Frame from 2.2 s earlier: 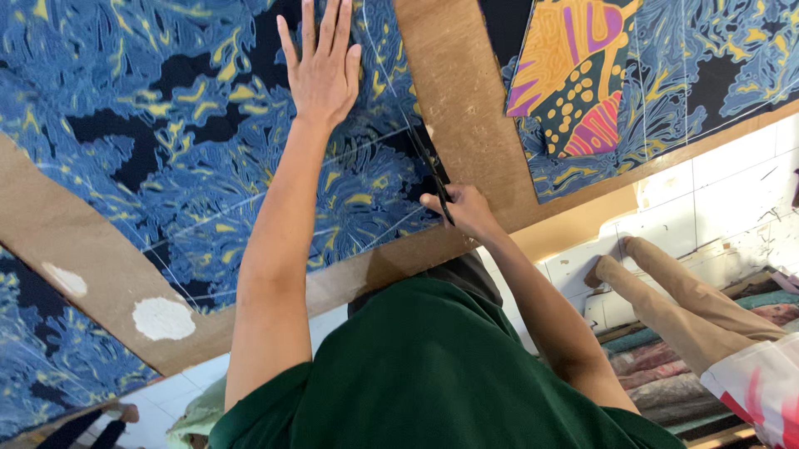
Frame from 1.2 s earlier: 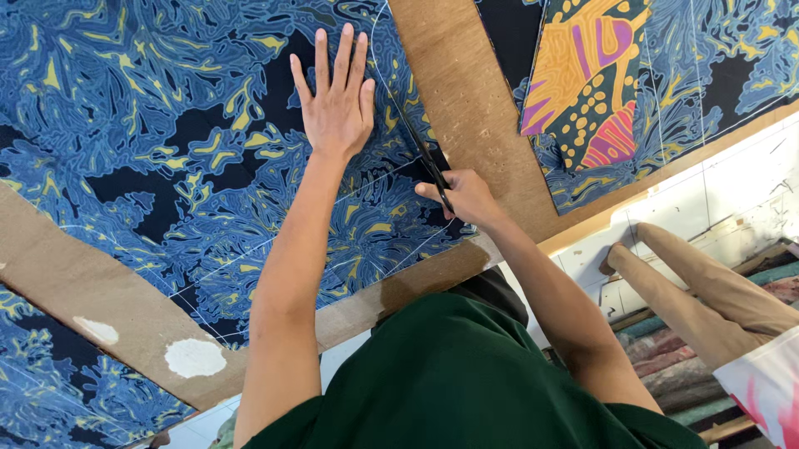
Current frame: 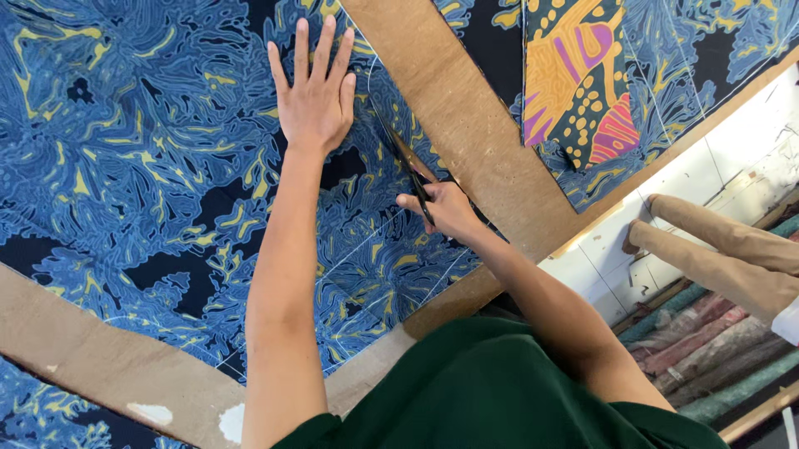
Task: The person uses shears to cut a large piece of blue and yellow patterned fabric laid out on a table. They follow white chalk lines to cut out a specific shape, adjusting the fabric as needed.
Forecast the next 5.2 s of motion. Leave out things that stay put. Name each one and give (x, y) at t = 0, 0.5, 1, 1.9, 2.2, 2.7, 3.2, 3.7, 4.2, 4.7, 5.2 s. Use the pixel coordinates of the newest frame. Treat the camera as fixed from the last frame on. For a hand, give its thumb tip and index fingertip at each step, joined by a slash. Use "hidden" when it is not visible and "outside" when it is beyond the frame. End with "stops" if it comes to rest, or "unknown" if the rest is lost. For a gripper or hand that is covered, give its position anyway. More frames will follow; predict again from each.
black shears: (411, 172) (390, 168) (369, 153) (353, 147) (345, 146) (343, 144) (374, 150) (566, 216) (536, 196) (448, 277) (471, 308)
curved blue fabric offcut: hidden hidden hidden hidden hidden (399, 123) (399, 123) (469, 130) (439, 339) outside hidden
left hand: (350, 74)/(348, 30) (349, 77)/(346, 31) (348, 78)/(345, 32) (345, 78)/(343, 34) (345, 78)/(343, 34) (346, 78)/(343, 35) (346, 80)/(338, 39) (481, 180)/(489, 166) (428, 344)/(423, 332) outside (367, 400)/(350, 399)
right hand: (399, 198)/(422, 215) (375, 193)/(393, 213) (352, 173)/(364, 199) (332, 166)/(340, 195) (323, 162)/(327, 189) (323, 157)/(324, 187) (350, 188)/(354, 210) (530, 259)/(529, 266) (528, 232)/(535, 234) (466, 297)/(473, 297) (480, 335)/(496, 338)

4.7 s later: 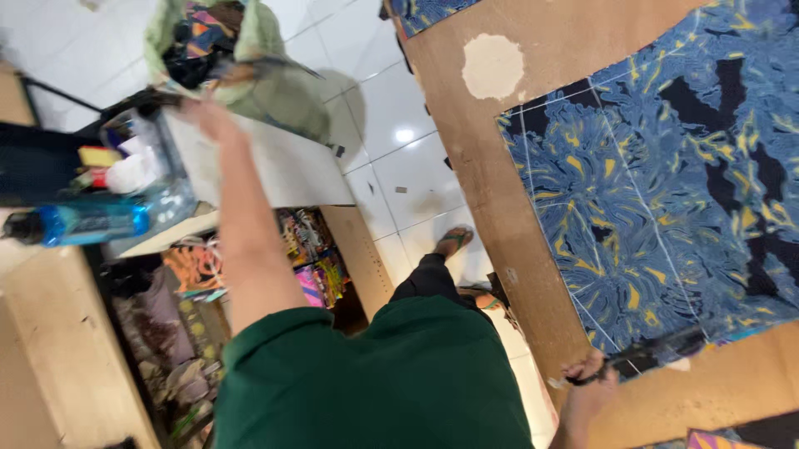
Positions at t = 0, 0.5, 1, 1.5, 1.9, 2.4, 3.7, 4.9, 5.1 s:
black shears: (643, 349) (617, 364) (662, 448) outside outside (688, 443) (657, 411) (624, 371) (617, 361)
left hand: (211, 74)/(197, 74) (565, 239)/(584, 228) (639, 368)/(671, 349) (712, 371)/(741, 347) (713, 362)/(744, 345) (618, 416)/(620, 407) (609, 375)/(598, 388) stops
right hand: (600, 353)/(590, 358) (578, 361)/(561, 373) outside outside outside outside (664, 448)/outside (629, 404)/(652, 417) (621, 388)/(639, 401)

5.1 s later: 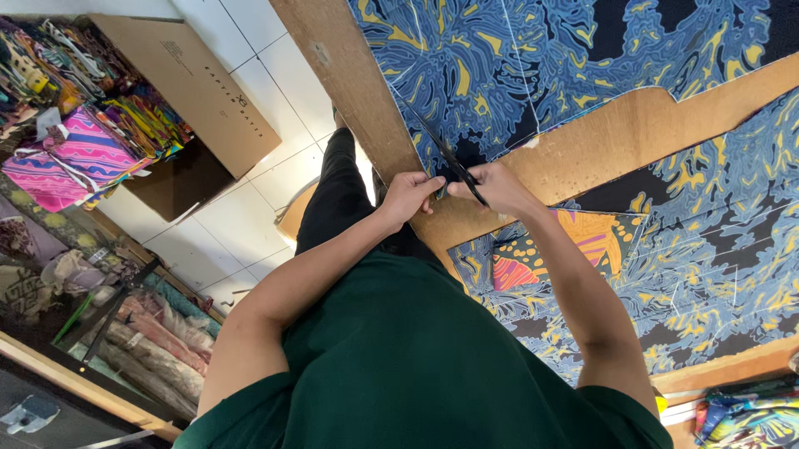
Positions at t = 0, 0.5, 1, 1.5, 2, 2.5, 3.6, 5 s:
black shears: (451, 160) (436, 143) (439, 181) (410, 159) (358, 148) (367, 176) (361, 112) (422, 121)
tapered blue fabric strip: hidden (423, 149) (384, 139) (312, 16) outside outside stops
left hand: (442, 179)/(436, 196) (442, 180)/(437, 196) (384, 181)/(378, 177) outside outside (358, 93)/(368, 102) (394, 66)/(376, 77) (393, 60)/(376, 74)
right hand: (451, 190)/(472, 201) (435, 172)/(453, 186) (438, 219)/(460, 220) (392, 197)/(398, 213) (330, 172)/(331, 197) (341, 180)/(327, 185) (332, 120)/(317, 136) (405, 152)/(409, 169)

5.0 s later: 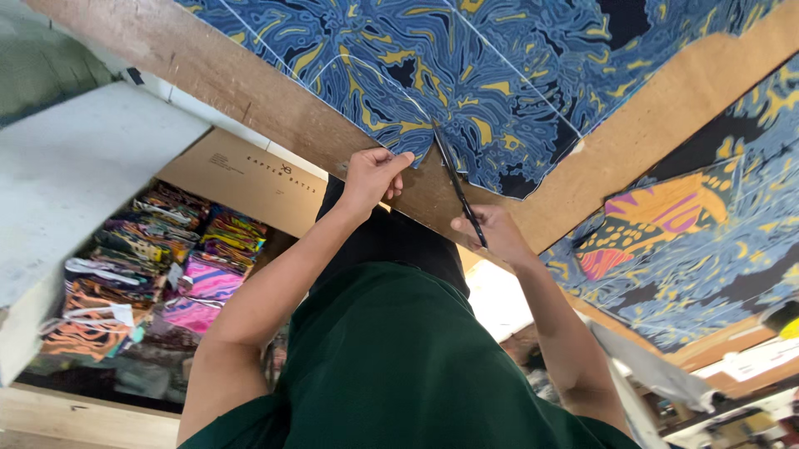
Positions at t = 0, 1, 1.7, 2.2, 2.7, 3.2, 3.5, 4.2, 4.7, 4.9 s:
black shears: (457, 185) (454, 137) (436, 116) (443, 126) (489, 198) (331, 208) (286, 191) (279, 137) (281, 129) (282, 121)
left hand: (410, 156)/(400, 174) (407, 157)/(402, 174) (407, 155)/(401, 174) (402, 152)/(402, 171) (369, 145)/(354, 155) (228, 22)/(224, 13) (271, 34)/(309, 14) (318, 54)/(365, 60) (319, 49)/(367, 55) (318, 50)/(371, 45)
right hand: (454, 223)/(464, 231) (463, 179)/(486, 187) (444, 152)/(469, 160) (473, 184)/(493, 193) (467, 237)/(468, 252) (297, 210)/(280, 218) (247, 200)/(225, 210) (240, 157)/(237, 181) (237, 145)/(231, 169) (243, 129)/(234, 144)

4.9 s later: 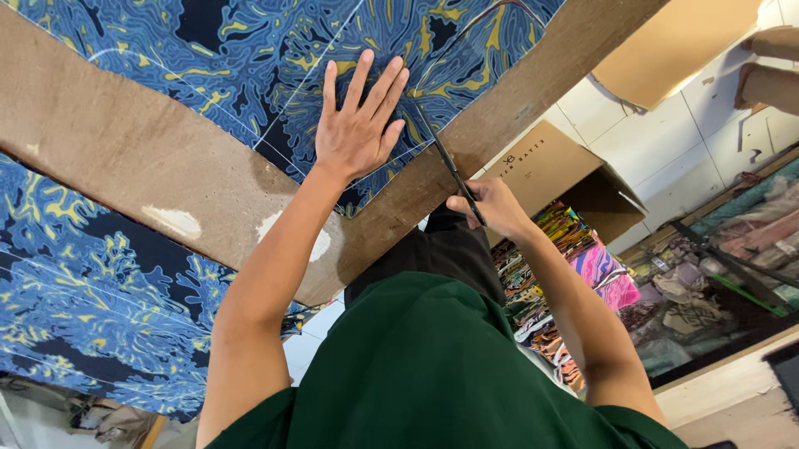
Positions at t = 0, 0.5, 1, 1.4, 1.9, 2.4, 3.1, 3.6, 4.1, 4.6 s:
black shears: (451, 167) (436, 169) (405, 167) (387, 160) (383, 157) (437, 213) (428, 215) (408, 182) (535, 77) (480, 111)
blue and pink fabric cutout: hidden hidden (476, 60) (476, 60) (476, 60) (476, 60) (233, 288) (232, 330) (253, 318) (253, 318)
left hand: (401, 121)/(404, 70) (399, 121)/(400, 67) (395, 122)/(398, 65) (395, 121)/(397, 67) (393, 115)/(395, 72) (444, 129)/(449, 71) (223, 295)/(217, 286) (227, 344)/(203, 354) (436, 180)/(435, 172) (415, 157)/(423, 148)
right hand: (448, 201)/(458, 211) (426, 198)/(438, 213) (384, 196)/(390, 210) (359, 186)/(360, 205) (354, 182)/(352, 201) (416, 256)/(418, 266) (423, 257)/(428, 263) (427, 226)/(438, 224) (575, 107)/(600, 86) (521, 118)/(543, 97)

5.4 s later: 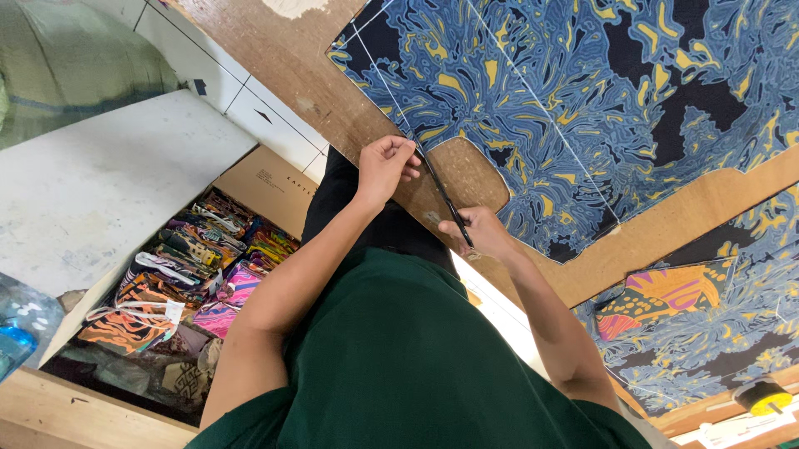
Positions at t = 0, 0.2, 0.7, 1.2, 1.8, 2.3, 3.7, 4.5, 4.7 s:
black shears: (442, 191) (442, 189) (427, 167) (413, 146) (391, 112) (407, 139) (340, 153) (324, 60) (327, 57)
small dark blue fabric offcut: hidden hidden hidden hidden (366, 80) (337, 77) outside stops
left hand: (411, 145)/(413, 150) (409, 146)/(413, 153) (406, 147)/(411, 153) (405, 149)/(408, 155) (401, 149)/(407, 157) (309, 121)/(301, 121) (307, 14)/(314, 14) (367, 13)/(358, 20) (367, 14)/(358, 21)
right hand: (441, 227)/(458, 240) (443, 222)/(455, 233) (426, 194)/(444, 208) (409, 172)/(430, 190) (383, 135)/(403, 157) (401, 180)/(416, 195) (304, 157)/(286, 164) (289, 74)/(271, 87) (292, 68)/(272, 86)

